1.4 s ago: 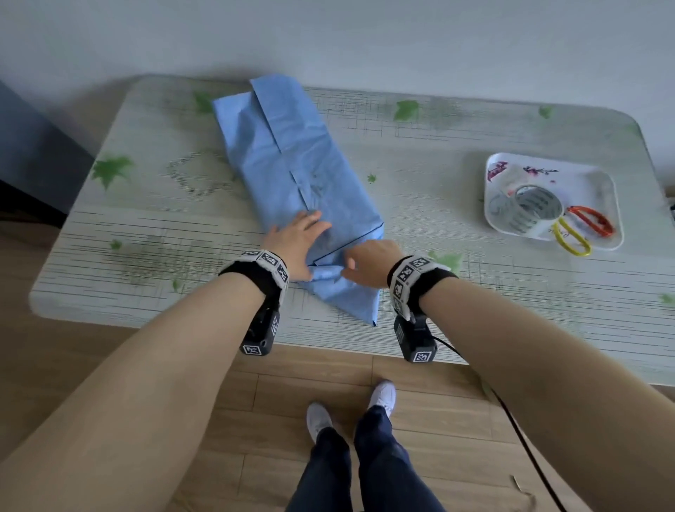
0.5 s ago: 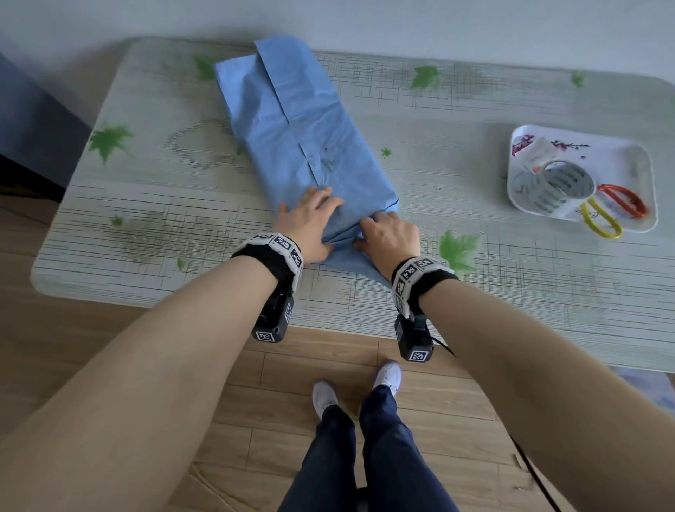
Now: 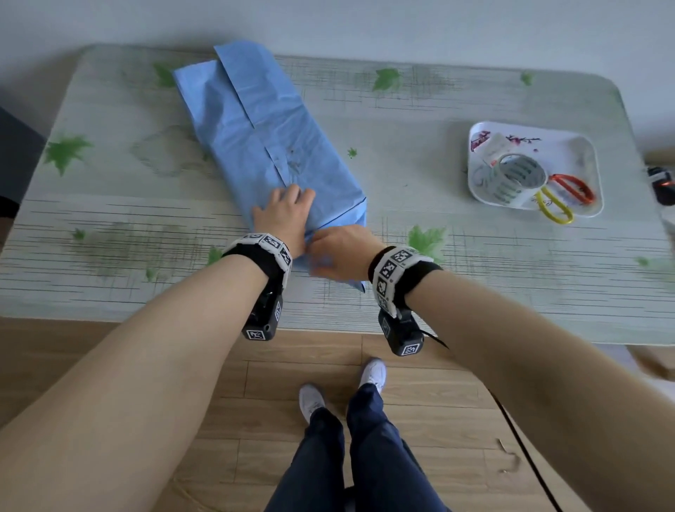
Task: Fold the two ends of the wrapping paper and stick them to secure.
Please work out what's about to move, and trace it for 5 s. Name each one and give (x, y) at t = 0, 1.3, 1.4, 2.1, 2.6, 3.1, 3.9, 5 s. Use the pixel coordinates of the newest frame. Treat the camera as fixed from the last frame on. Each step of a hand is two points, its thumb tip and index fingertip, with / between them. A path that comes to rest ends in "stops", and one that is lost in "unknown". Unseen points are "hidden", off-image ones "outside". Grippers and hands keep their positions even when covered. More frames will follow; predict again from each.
blue paper-wrapped parcel: (274, 154) (265, 154) (266, 157) (284, 182) (283, 160) (296, 132) (298, 97) (351, 120)
left hand: (309, 239)/(306, 202) (294, 256)/(305, 239) (298, 259)/(306, 240) (286, 250)/(300, 246) (318, 248)/(301, 237) (319, 211)/(311, 209) (302, 211)/(306, 165) (364, 199)/(351, 181)
right hand: (306, 265)/(312, 258) (355, 250)/(313, 232) (353, 251)/(319, 234) (342, 232)/(342, 233) (341, 199)/(337, 200) (329, 193)/(346, 179) (332, 170)/(353, 164) (453, 181)/(438, 170)

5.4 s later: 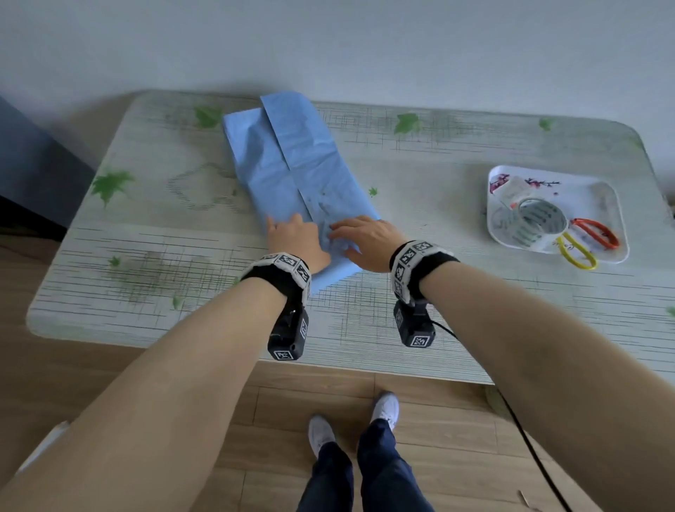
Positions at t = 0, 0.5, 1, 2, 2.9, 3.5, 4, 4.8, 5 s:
blue paper-wrapped parcel: (301, 186) (428, 129) (443, 130) (339, 202) stops
roll of clear tape: (537, 223) (537, 223) (537, 223) (537, 223) (395, 230) (377, 226) (389, 233) (391, 232) (387, 237)
scissors with red and yellow handles: (582, 239) (582, 239) (582, 239) (582, 239) (582, 239) (582, 239) (582, 239) (413, 242) (412, 244)
left hand: (325, 245)/(314, 238) (396, 215)/(391, 198) (394, 212)/(401, 206) (389, 195)/(399, 201) (401, 226)/(405, 227) (390, 204)/(385, 210) (409, 201)/(418, 201) (415, 185)/(417, 188) (413, 185)/(415, 191)
right hand: (344, 245)/(329, 232) (421, 205)/(395, 190) (422, 212)/(402, 200) (431, 202)/(415, 209) (433, 216)/(424, 214) (418, 188)/(415, 193) (426, 183)/(417, 184) (444, 231)/(450, 236) (448, 230)/(457, 239)

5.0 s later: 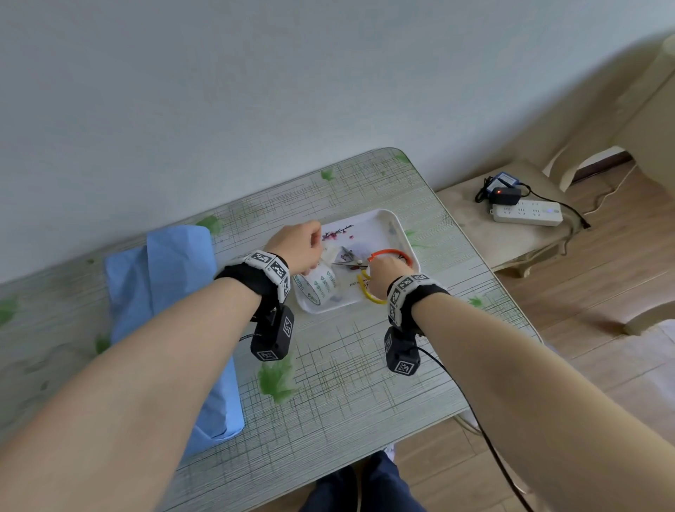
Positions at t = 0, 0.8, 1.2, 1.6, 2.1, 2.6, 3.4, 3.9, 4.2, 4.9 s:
roll of clear tape: (316, 283) (311, 279) (326, 284) (317, 276) (312, 270) (313, 267) (327, 264) (331, 285) (355, 298) (315, 296)
scissors with red and yellow handles: (369, 268) (369, 267) (364, 266) (350, 259) (347, 245) (348, 244) (381, 261) (279, 304) stops
left hand: (313, 241)/(316, 246) (314, 253)/(314, 262) (312, 247)/(308, 254) (312, 247)/(308, 250) (305, 238)/(303, 243) (306, 235)/(305, 238) (319, 235)/(315, 240) (318, 250)/(319, 258) (338, 268)/(335, 253) (279, 247)/(283, 254)
right hand: (371, 273)/(381, 283) (365, 278)/(384, 262) (351, 276)/(375, 256) (341, 268)/(364, 246) (336, 250)/(357, 228) (339, 250)/(359, 232) (380, 267)/(392, 254) (329, 261)/(330, 261) (348, 269)/(348, 272) (313, 269)/(315, 271)

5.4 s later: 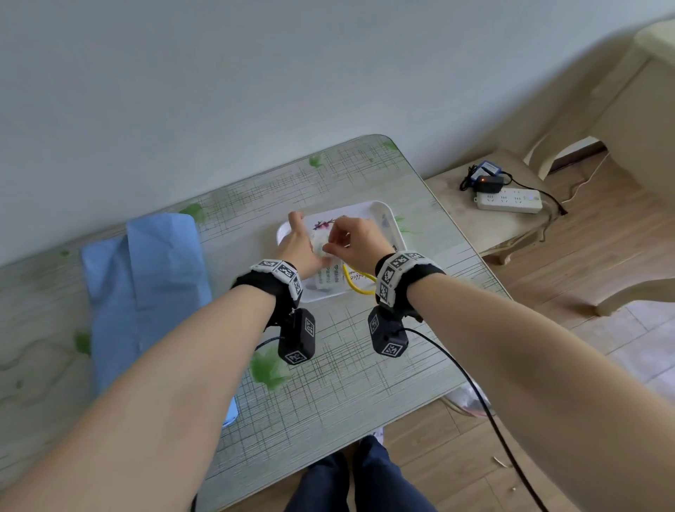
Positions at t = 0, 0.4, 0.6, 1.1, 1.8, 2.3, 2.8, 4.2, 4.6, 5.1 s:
roll of clear tape: (326, 270) (168, 315) (136, 321) (121, 339) (270, 272) stops
small strip of clear tape: hidden (258, 274) (252, 273) (244, 278) (227, 296) (238, 299) (268, 308) (247, 314) (253, 307) (257, 291)
left hand: (335, 255)/(304, 217) (243, 274)/(226, 237) (223, 273)/(213, 241) (216, 297)/(212, 273) (216, 296)/(223, 297) (234, 301)/(238, 298) (225, 302)/(228, 306) (248, 320)/(246, 320) (256, 309)/(252, 308) (242, 292)/(246, 296)
right hand: (328, 249)/(335, 246) (258, 278)/(268, 281) (264, 273)/(275, 293) (256, 276)/(253, 273) (227, 297)/(232, 296) (241, 296)/(249, 297) (271, 302)/(270, 306) (251, 307)/(249, 312) (255, 302)/(250, 306) (261, 290)/(260, 303)

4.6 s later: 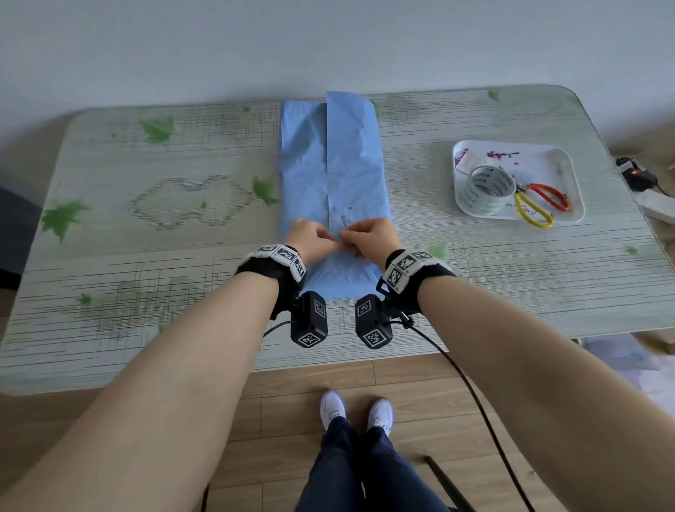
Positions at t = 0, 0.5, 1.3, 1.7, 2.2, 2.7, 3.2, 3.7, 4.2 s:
small strip of clear tape: (340, 242) (345, 224) (347, 212) (345, 213) (349, 216) (344, 235) (326, 238) (331, 242) (333, 236)
left hand: (341, 244)/(333, 245) (321, 227)/(321, 233) (345, 214)/(341, 217) (339, 211)/(336, 220) (340, 212)/(334, 223) (332, 242)/(322, 237) (315, 245)/(315, 247) (324, 247)/(322, 245) (325, 240)/(328, 231)
right hand: (343, 237)/(343, 239) (347, 224)/(351, 237) (349, 208)/(358, 216) (352, 207)/(356, 217) (353, 209)/(373, 200) (353, 231)/(361, 236) (342, 236)/(330, 230) (343, 244)/(341, 247) (341, 242)/(341, 236)

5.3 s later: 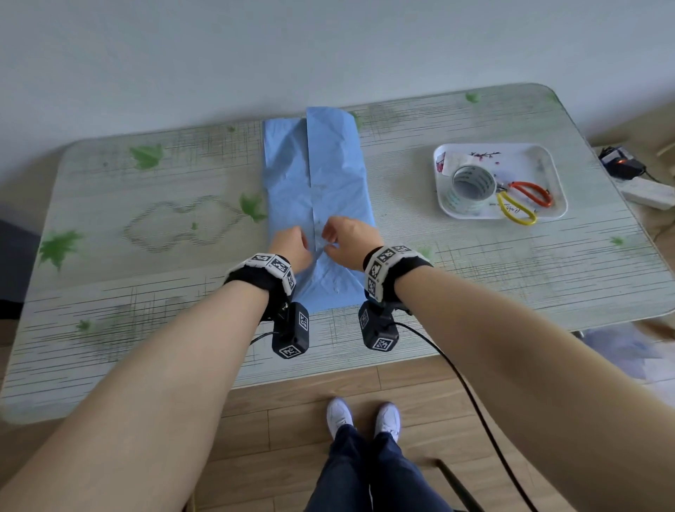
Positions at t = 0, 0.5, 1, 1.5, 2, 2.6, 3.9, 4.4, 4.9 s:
blue paper-wrapped parcel: (319, 205) (319, 205) (306, 185) (305, 211) (289, 210) (248, 225) (311, 286) (315, 297) (312, 299)
left hand: (306, 245)/(304, 244) (292, 242)/(293, 242) (287, 227)/(289, 222) (314, 246)/(285, 214) (306, 280)/(307, 214) (272, 247)/(275, 221) (326, 265)/(304, 240) (346, 256)/(328, 226) (331, 304)/(326, 240)
right hand: (330, 245)/(325, 240) (318, 248)/(290, 232) (344, 221)/(328, 199) (331, 214)/(314, 209) (345, 223)/(339, 211) (319, 263)/(314, 256) (378, 242)/(369, 242) (347, 248)/(351, 246) (360, 262)/(360, 260)

